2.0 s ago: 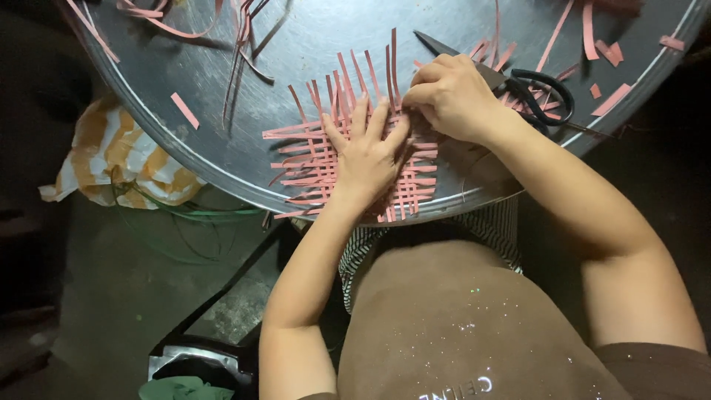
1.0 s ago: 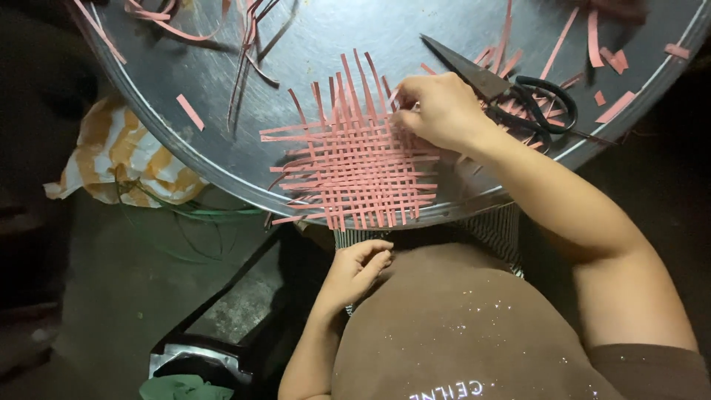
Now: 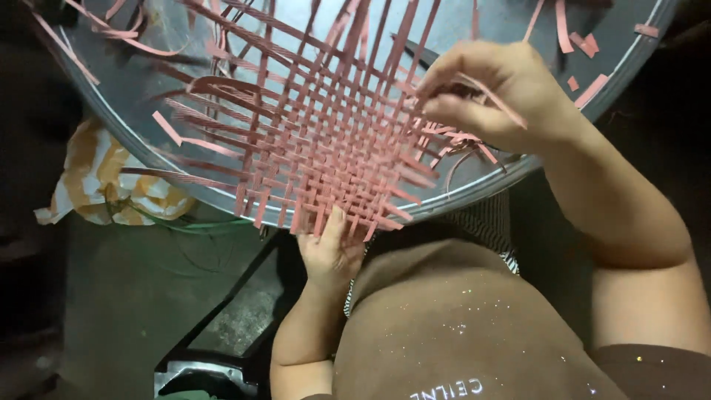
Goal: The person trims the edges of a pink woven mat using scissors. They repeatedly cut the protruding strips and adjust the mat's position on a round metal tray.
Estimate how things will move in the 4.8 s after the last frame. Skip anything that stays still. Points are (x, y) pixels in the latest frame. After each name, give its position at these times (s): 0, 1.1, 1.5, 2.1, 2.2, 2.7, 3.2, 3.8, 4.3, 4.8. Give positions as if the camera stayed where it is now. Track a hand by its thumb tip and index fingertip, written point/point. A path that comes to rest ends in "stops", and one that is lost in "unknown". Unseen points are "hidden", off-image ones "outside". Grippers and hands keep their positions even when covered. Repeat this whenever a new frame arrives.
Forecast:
pink woven mat: (328, 156) (338, 184) (339, 193) (313, 180) (309, 178) (314, 184) (335, 196) (347, 196) stops
large black scissors: (428, 58) (480, 81) (457, 175) (510, 111) (539, 114) (487, 220) (478, 215) stops
left hand: (336, 214)/(312, 188) (336, 242)/(315, 225) (331, 261)/(322, 244) (316, 232)/(291, 226) (309, 232)/(283, 226) (314, 247)/(284, 240) (341, 255)/(328, 239) (349, 257)/(336, 242) (347, 259)/(335, 246) (348, 253)/(336, 238)
right hand: (428, 100)/(426, 87) (503, 131)/(518, 93) (458, 195)/(469, 167) (502, 146)/(505, 119) (511, 177)/(515, 143) (506, 264)/(487, 212) (516, 258)/(465, 217) (521, 260)/(463, 229) (524, 249)/(467, 232) (516, 259)/(468, 234)

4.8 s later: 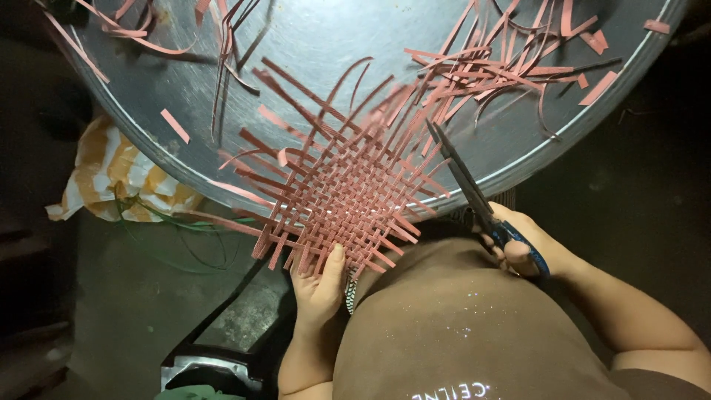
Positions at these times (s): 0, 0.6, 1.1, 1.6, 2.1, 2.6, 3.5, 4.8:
pink woven mat: (344, 193) (332, 195) (343, 204) (352, 205) (352, 206) (351, 204) (356, 203) (363, 203)
left hand: (350, 248)/(338, 233) (329, 254)/(318, 242) (330, 253)/(324, 232) (337, 253)/(336, 234) (346, 261)/(341, 245) (341, 259)/(335, 239) (347, 252)/(341, 233) (345, 258)/(343, 243)
right hand: (520, 256)/(471, 231) (538, 240)/(481, 227) (533, 248)/(475, 218) (532, 247)/(475, 216) (532, 265)/(482, 228) (537, 264)/(471, 217) (516, 263)/(479, 232) (516, 251)/(485, 235)

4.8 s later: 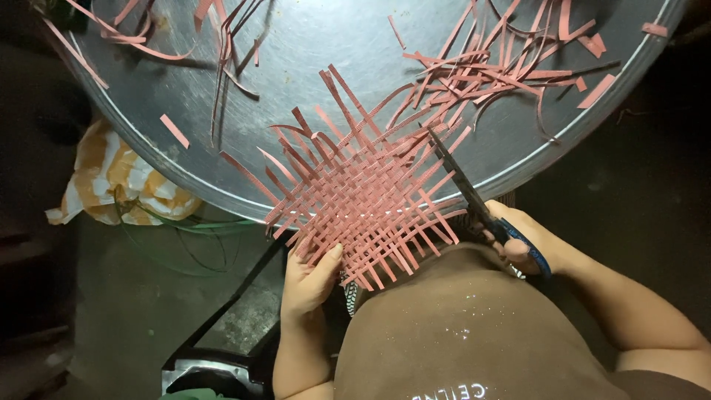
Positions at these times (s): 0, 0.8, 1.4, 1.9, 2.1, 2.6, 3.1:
right hand: (514, 252)/(483, 236) (532, 250)/(466, 213) (524, 259)/(480, 238) (521, 264)/(477, 236) (530, 255)/(469, 226) (516, 259)/(483, 237) (504, 252)/(489, 244)

